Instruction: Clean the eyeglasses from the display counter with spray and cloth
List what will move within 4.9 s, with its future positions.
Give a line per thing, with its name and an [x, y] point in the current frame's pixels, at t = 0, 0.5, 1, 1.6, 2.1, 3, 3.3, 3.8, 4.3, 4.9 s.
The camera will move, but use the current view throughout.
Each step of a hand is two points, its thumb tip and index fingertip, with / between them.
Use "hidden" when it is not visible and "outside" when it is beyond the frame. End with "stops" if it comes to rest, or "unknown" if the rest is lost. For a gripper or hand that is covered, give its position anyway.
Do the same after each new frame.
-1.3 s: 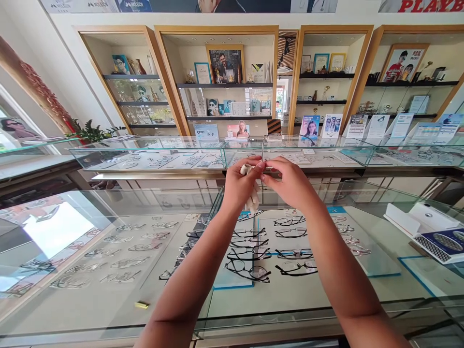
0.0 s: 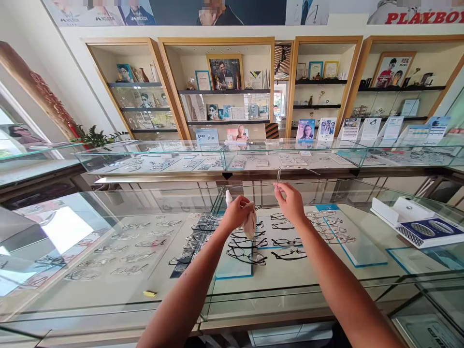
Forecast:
thin-framed clear eyeglasses: [282, 181] [281, 181] [282, 179] [281, 179] [280, 178] [276, 179] [263, 190] [255, 198] [254, 198] [265, 192]
small white spray bottle: [228, 198] [228, 198] [228, 198] [228, 198] [226, 190] [241, 195] [238, 202] [243, 205] [244, 205] [236, 199]
left hand: [252, 205]/[249, 205] [247, 208]/[248, 210] [235, 200]/[230, 195] [243, 205]/[235, 195] [237, 198]/[233, 188] [250, 194]/[245, 191] [229, 184]/[240, 204] [243, 190]/[247, 200] [241, 190]/[247, 201] [258, 199]/[253, 210]
right hand: [276, 189]/[271, 187] [276, 190]/[271, 188] [277, 190]/[272, 189] [276, 189]/[272, 189] [276, 190]/[271, 189] [269, 192]/[266, 193] [262, 197]/[259, 202] [254, 203]/[252, 209] [253, 204]/[250, 210] [263, 192]/[259, 198]

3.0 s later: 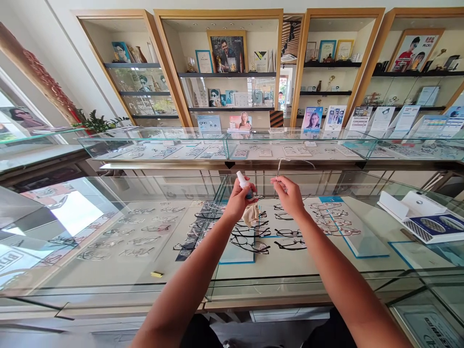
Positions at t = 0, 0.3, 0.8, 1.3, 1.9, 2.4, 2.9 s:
thin-framed clear eyeglasses: [281, 169] [267, 180] [259, 187] [257, 188] [269, 181] stops
small white spray bottle: [244, 185] [241, 192] [246, 194] [247, 194] [239, 188] [233, 183] [230, 187]
left hand: [253, 184]/[248, 180] [232, 172]/[243, 194] [246, 179]/[250, 190] [245, 179]/[250, 190] [262, 189]/[257, 199] [238, 185]/[237, 185] [232, 192]/[231, 189]
right hand: [274, 182]/[270, 183] [266, 186]/[263, 192] [258, 192]/[255, 199] [256, 193]/[254, 200] [267, 182]/[263, 187] stops

